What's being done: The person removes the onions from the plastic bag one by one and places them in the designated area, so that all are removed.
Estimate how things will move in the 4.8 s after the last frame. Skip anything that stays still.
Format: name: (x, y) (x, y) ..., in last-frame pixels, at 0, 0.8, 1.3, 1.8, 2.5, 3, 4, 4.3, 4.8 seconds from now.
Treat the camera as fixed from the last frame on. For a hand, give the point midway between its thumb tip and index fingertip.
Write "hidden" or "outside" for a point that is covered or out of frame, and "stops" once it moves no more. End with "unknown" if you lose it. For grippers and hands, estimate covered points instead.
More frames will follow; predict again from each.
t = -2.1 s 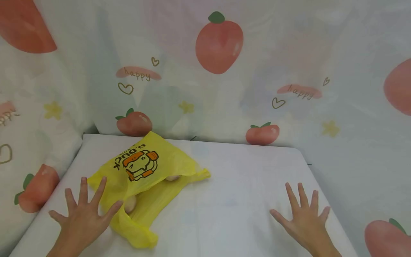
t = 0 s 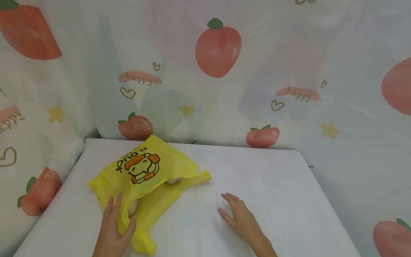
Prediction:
right hand: (227, 201) (209, 200) (198, 202) (182, 207) (166, 204) (158, 203) (143, 202) (140, 208) (136, 213)

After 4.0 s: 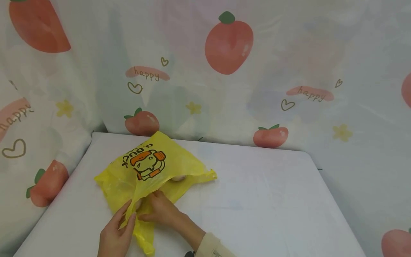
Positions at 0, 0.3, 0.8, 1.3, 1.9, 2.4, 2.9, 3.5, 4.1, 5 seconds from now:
white and purple onion: (137, 203) (137, 203) hidden hidden (138, 208) (142, 207) (149, 203) (156, 202) (164, 200) (186, 204)
right hand: (148, 200) (144, 205) (140, 210) (142, 212) (141, 213) (149, 204) (159, 199) (167, 201) (174, 200) (195, 204)

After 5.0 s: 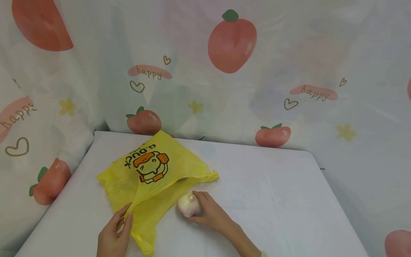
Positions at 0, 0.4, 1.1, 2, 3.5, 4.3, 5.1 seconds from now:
white and purple onion: (189, 205) (197, 198) (216, 184) (231, 174) (233, 170) stops
right hand: (198, 204) (207, 198) (226, 186) (241, 175) (244, 171) (244, 171) (246, 168)

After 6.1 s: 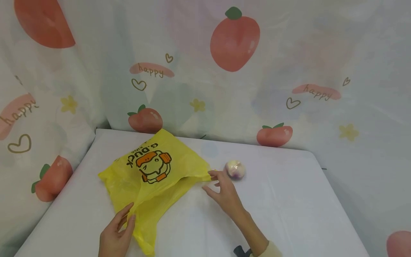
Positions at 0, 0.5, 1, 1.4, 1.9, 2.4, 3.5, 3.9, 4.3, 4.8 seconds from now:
right hand: (213, 180) (203, 190) (195, 194) (190, 197) (184, 193) (188, 182) (182, 175) (183, 174) (183, 175) (183, 180)

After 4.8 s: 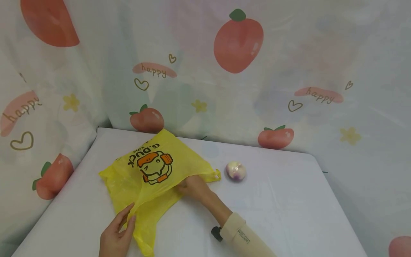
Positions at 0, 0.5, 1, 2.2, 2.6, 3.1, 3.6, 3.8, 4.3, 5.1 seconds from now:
white and purple onion: (180, 186) (179, 188) (182, 190) (190, 195) (192, 197) (193, 199) (202, 201) (205, 200) (220, 192) (252, 175)
right hand: (183, 181) (183, 181) (189, 189) (197, 194) (199, 195) (202, 198) (210, 200) (213, 200) (227, 193) (260, 177)

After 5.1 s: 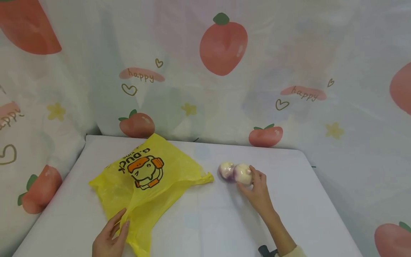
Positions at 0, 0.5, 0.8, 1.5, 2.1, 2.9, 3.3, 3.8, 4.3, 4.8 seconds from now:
right hand: (251, 175) (257, 175) (259, 172) (259, 173) (257, 172) (216, 185) (201, 192) (182, 195) (174, 194) (170, 188)

